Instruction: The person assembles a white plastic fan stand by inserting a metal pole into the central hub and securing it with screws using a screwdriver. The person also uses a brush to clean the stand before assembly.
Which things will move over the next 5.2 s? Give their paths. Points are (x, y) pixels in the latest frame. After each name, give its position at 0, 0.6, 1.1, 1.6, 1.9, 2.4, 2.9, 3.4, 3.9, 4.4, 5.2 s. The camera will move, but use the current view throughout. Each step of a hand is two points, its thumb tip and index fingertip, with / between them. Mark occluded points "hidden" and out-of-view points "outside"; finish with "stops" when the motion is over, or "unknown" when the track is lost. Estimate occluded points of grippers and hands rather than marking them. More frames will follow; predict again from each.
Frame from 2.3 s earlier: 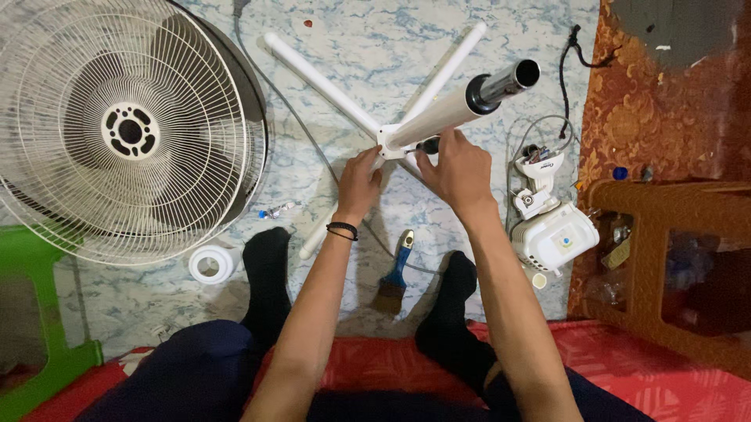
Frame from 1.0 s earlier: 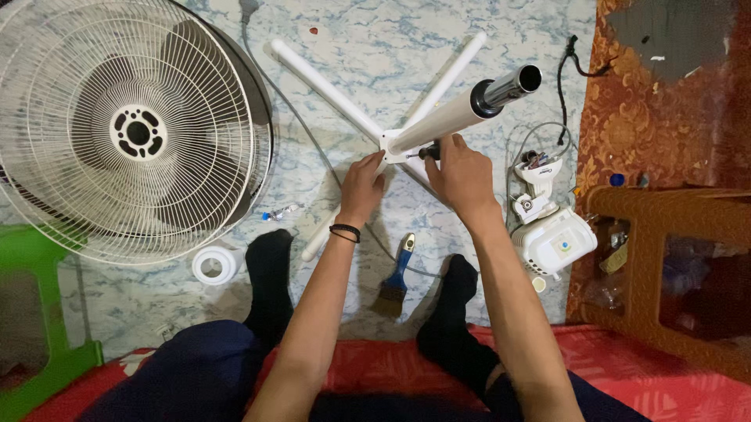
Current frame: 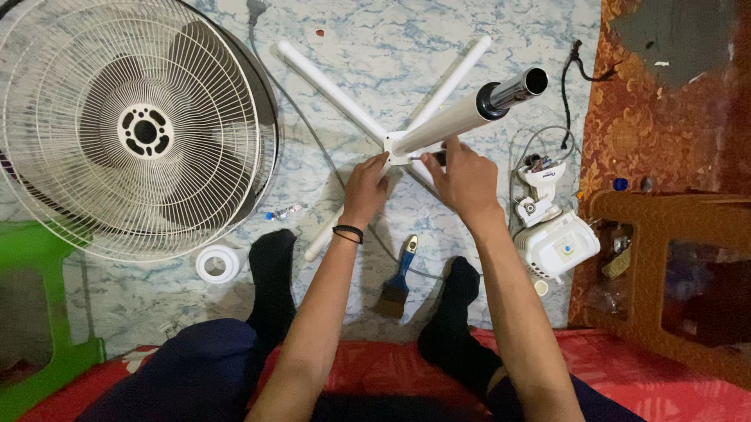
black-handled screwdriver: (437, 158) (436, 157) (434, 155) (439, 157) (441, 158) (470, 170) (381, 182) (110, 228) (51, 323) (51, 334) (151, 296)
left hand: (384, 180)/(387, 152) (384, 181)/(386, 153) (384, 180)/(386, 152) (384, 182)/(385, 152) (384, 181)/(386, 152) (385, 176)/(383, 150) (338, 158)/(335, 132) (111, 242)/(123, 205) outside outside outside
right hand: (424, 157)/(446, 150) (429, 158)/(453, 159) (425, 160)/(443, 148) (422, 155)/(447, 164) (424, 154)/(449, 165) (483, 161)/(489, 177) (409, 171)/(402, 179) (170, 223)/(157, 223) (94, 311)/(88, 310) (87, 324)/(82, 321) (210, 296)/(181, 282)

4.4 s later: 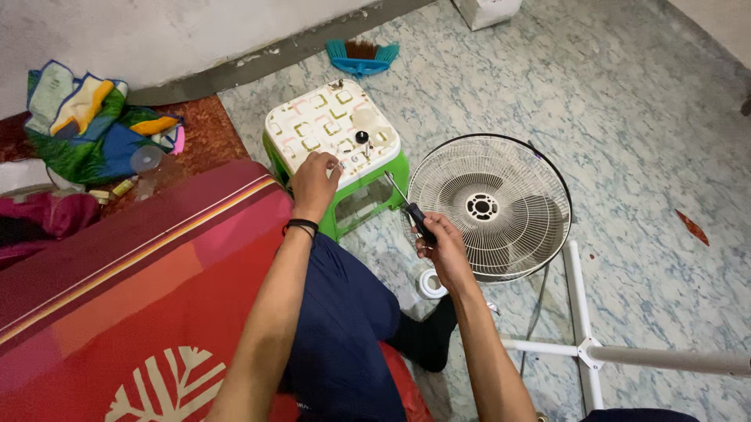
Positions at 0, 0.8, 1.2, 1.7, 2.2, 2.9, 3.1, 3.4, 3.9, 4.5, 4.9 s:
black-handled screwdriver: (412, 211) (505, 229) (571, 285) (596, 325) (621, 339) (584, 359) (558, 334) (547, 322) (545, 285) (560, 274) (567, 275)
small metal screw: hidden (463, 179) (543, 228) (571, 267) (615, 281) (579, 294) (572, 297) (564, 290) (583, 289) (586, 296) (586, 298)
left hand: (338, 168)/(334, 166) (452, 179)/(461, 175) (536, 228)/(544, 225) (566, 265)/(571, 263) (607, 318)/(620, 305) (556, 341)/(562, 339) (555, 338)/(558, 337) (547, 325)/(548, 323) (542, 287)/(542, 280) (561, 280)/(559, 270) (566, 281)/(567, 271)
right hand: (428, 220)/(421, 218) (529, 248)/(516, 236) (596, 312)/(587, 295) (618, 348)/(609, 333) (644, 368)/(621, 346) (595, 377)/(587, 362) (565, 350)/(560, 337) (546, 339)/(543, 332) (625, 355)/(625, 355) (641, 339)/(661, 335) (648, 305)/(674, 305)

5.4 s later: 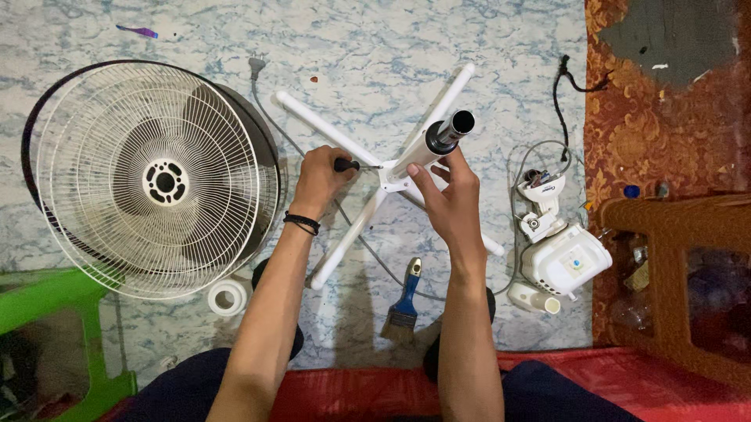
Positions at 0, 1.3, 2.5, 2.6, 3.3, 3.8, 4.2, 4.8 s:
black-handled screwdriver: (350, 165) (371, 151) (385, 151) (382, 147) (387, 149) (383, 149) (387, 153) (378, 148)
left hand: (354, 173)/(348, 159) (376, 157)/(371, 139) (392, 157)/(389, 136) (386, 155)/(389, 138) (385, 155)/(393, 141) (389, 157)/(383, 138) (382, 158)/(392, 145) (391, 142)/(381, 134)
right hand: (411, 165)/(422, 140) (393, 187)/(412, 168) (387, 185)/(400, 174) stops

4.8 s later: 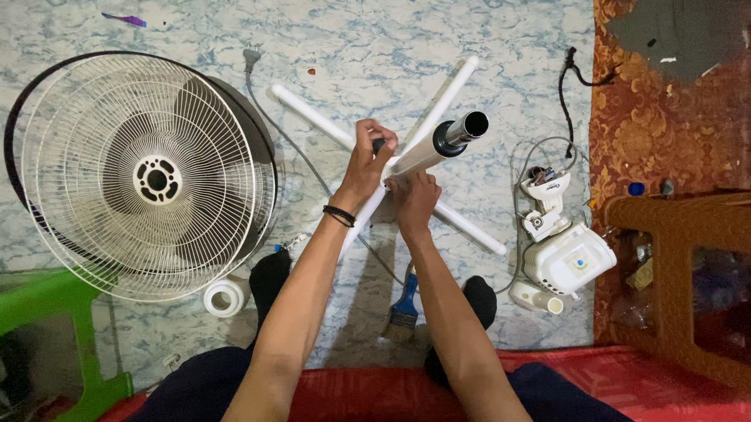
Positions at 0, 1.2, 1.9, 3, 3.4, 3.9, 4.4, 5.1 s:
left hand: (392, 142)/(382, 132) (379, 147)/(386, 140) (388, 149)/(389, 146) (393, 150)/(391, 149) (386, 146)/(390, 151) (385, 147)/(390, 151) (379, 148)/(386, 146) (388, 146)/(391, 134)

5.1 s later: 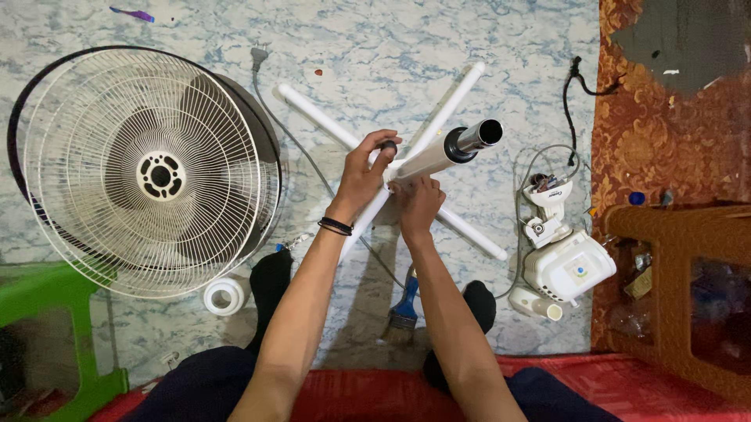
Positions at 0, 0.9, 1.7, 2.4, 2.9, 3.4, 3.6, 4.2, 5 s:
black-handled screwdriver: (387, 148) (378, 153) (388, 163) (386, 159) (389, 162) (365, 165) (361, 178) (307, 221) (140, 311)
left hand: (393, 150)/(396, 138) (384, 160)/(386, 143) (392, 171)/(393, 150) (381, 170)/(394, 149) (386, 172)/(396, 153) (363, 176)/(367, 150) (362, 183)/(362, 159) (296, 219)/(286, 187) (77, 337)/(60, 310)
right hand: (390, 185)/(403, 176) (391, 186)/(406, 178) (391, 186)/(402, 178) (390, 187)/(404, 178) (389, 188)/(401, 176) (416, 195)/(427, 175) (437, 197)/(446, 180) (303, 226)/(303, 189) (127, 314)/(108, 285)

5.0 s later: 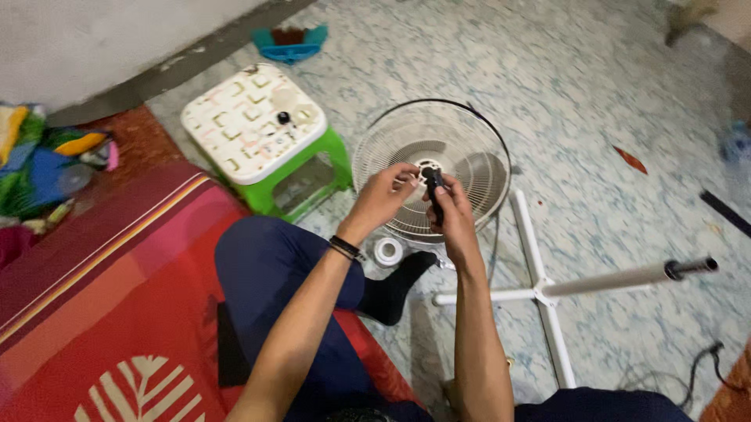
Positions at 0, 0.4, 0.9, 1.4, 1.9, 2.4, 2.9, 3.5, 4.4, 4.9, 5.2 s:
black-handled screwdriver: (435, 197) (384, 187) (384, 187) (458, 187) (601, 325) (590, 334) (588, 328) (589, 325) (567, 322) (536, 288) (523, 257)
small metal screw: hidden hidden hidden (364, 162) (509, 275) (520, 304) (520, 299) (522, 297) (529, 313) (529, 288) (530, 276)
left hand: (415, 182)/(416, 170) (277, 155)/(280, 144) (283, 156)/(286, 154) (364, 164)/(364, 158) (504, 275)/(509, 271) (515, 299)/(520, 298) (512, 296)/(519, 296) (513, 294)/(520, 293) (524, 318)/(541, 297) (534, 296)/(542, 279) (524, 264)/(531, 251)
right hand: (440, 191)/(435, 178) (378, 186)/(375, 172) (379, 190)/(378, 178) (458, 181)/(465, 171) (640, 340)/(649, 335) (622, 343)/(629, 341) (619, 339)/(629, 337) (617, 336)/(631, 333) (564, 325)/(581, 309) (551, 311)/(568, 297) (549, 320)/(560, 316)

